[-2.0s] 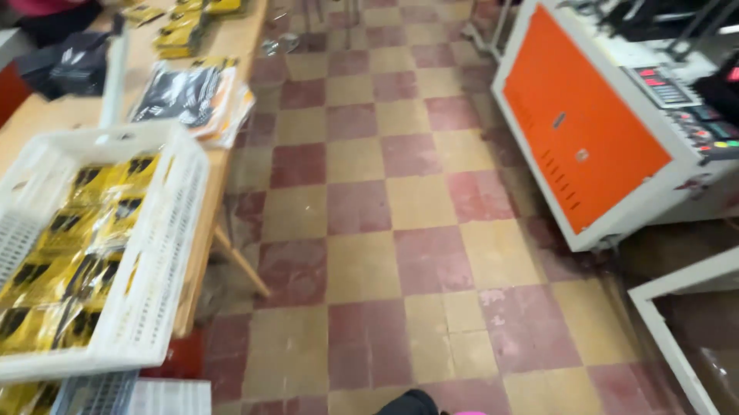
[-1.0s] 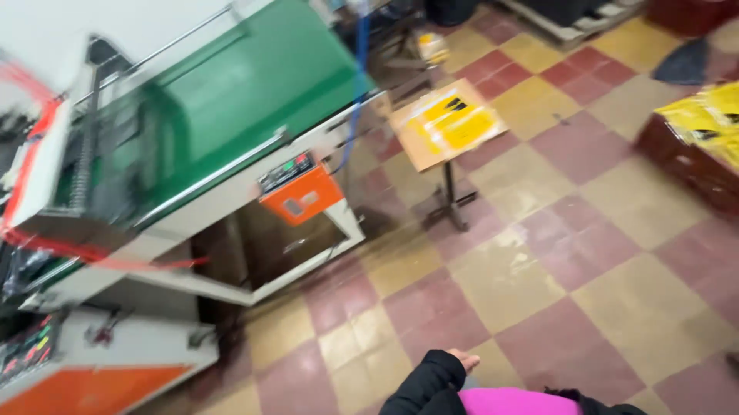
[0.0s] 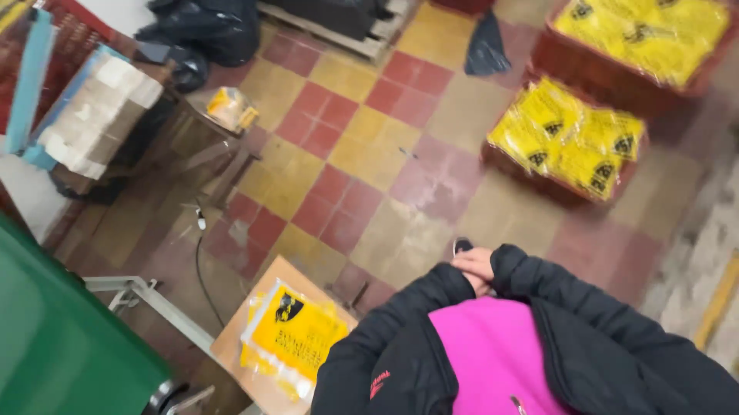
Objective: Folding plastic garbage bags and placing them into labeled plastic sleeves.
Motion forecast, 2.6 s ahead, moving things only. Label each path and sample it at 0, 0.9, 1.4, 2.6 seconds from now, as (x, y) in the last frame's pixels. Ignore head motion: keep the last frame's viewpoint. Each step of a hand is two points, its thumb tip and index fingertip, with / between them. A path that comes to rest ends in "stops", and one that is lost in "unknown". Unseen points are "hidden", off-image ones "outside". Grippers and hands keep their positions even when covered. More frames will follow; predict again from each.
left hand: (494, 309)/(496, 297) (275, 126)/(274, 136) (142, 146)/(152, 153) outside
right hand: (456, 275)/(452, 277) (251, 142)/(261, 169) (143, 172)/(168, 177) (59, 282)/(92, 286)

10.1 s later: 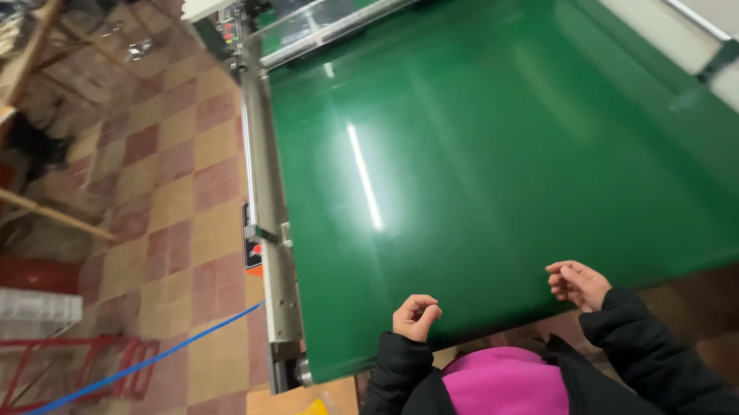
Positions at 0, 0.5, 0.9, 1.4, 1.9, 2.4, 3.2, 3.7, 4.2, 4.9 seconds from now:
stack of black garbage bags: hidden (477, 13) (477, 13) (477, 13) (624, 185) (574, 205) (594, 219) (615, 215) (632, 240) (625, 239)
left hand: (437, 307)/(435, 301) (527, 319)/(524, 308) (576, 329)/(577, 292) (613, 303)/(614, 254) (639, 265)/(634, 258) (523, 208)/(514, 206) (507, 201)/(497, 206) (571, 273)/(562, 268) (605, 218)/(600, 229) (501, 209)/(484, 202)
right hand: (563, 269)/(549, 270) (653, 286)/(647, 287) (673, 287)/(666, 287) outside/(694, 283) outside (580, 125)/(581, 96) (679, 230)/(660, 215) (617, 276)/(598, 232) (663, 305)/(625, 270) (653, 232)/(678, 223)

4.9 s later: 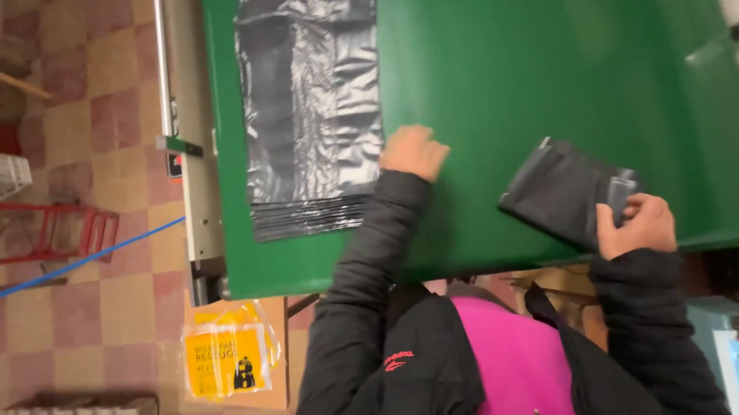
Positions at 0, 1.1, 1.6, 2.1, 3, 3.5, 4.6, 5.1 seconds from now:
stack of black garbage bags: (566, 196) (569, 147) stops
stack of black garbage bags: (309, 110) (75, 167) (322, 126) (346, 105) (343, 86) (340, 121) (367, 149) (371, 149)
left hand: (442, 149)/(428, 136) (189, 231)/(153, 243) (274, 235)/(279, 222) (302, 137)/(295, 128) (292, 111)/(287, 111) (277, 105)/(278, 106) (349, 162)/(345, 160) (348, 135)/(340, 130)
right hand: (589, 203)/(617, 198) (176, 206)/(186, 162) (383, 206)/(375, 193) (412, 65)/(422, 62) (358, 16)/outside (381, 152)/(368, 130) (397, 196)/(383, 186) (422, 141)/(430, 106)

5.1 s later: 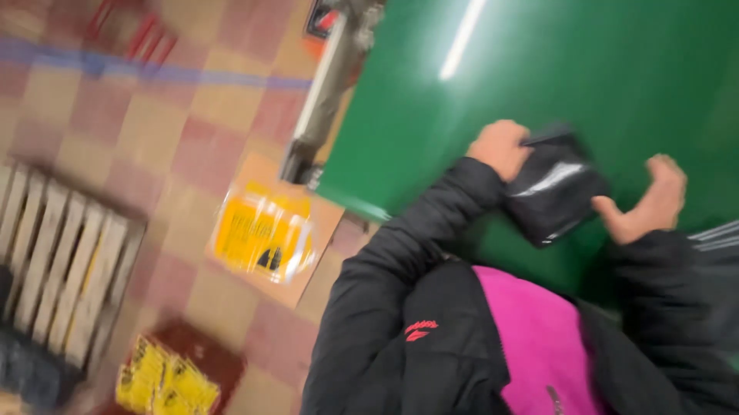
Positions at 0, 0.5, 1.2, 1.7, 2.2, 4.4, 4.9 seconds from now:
stack of black garbage bags: (554, 187) (523, 183) (505, 217) (555, 258) (490, 239) hidden hidden
yellow labeled plastic sleeve: (263, 234) (249, 236) (283, 192) (480, 139) (491, 130) hidden (459, 157)
left hand: (527, 153)/(518, 142) (292, 251)/(286, 250) (322, 204)/(324, 200) (503, 189)/(501, 175) (511, 194)/(517, 175) (350, 261)/(343, 248) (293, 250)/(288, 248)
right hand: (592, 201)/(628, 175) (542, 184)/(545, 186) (534, 217)/(530, 198) (592, 272)/(588, 250) (515, 245)/(527, 226) unknown

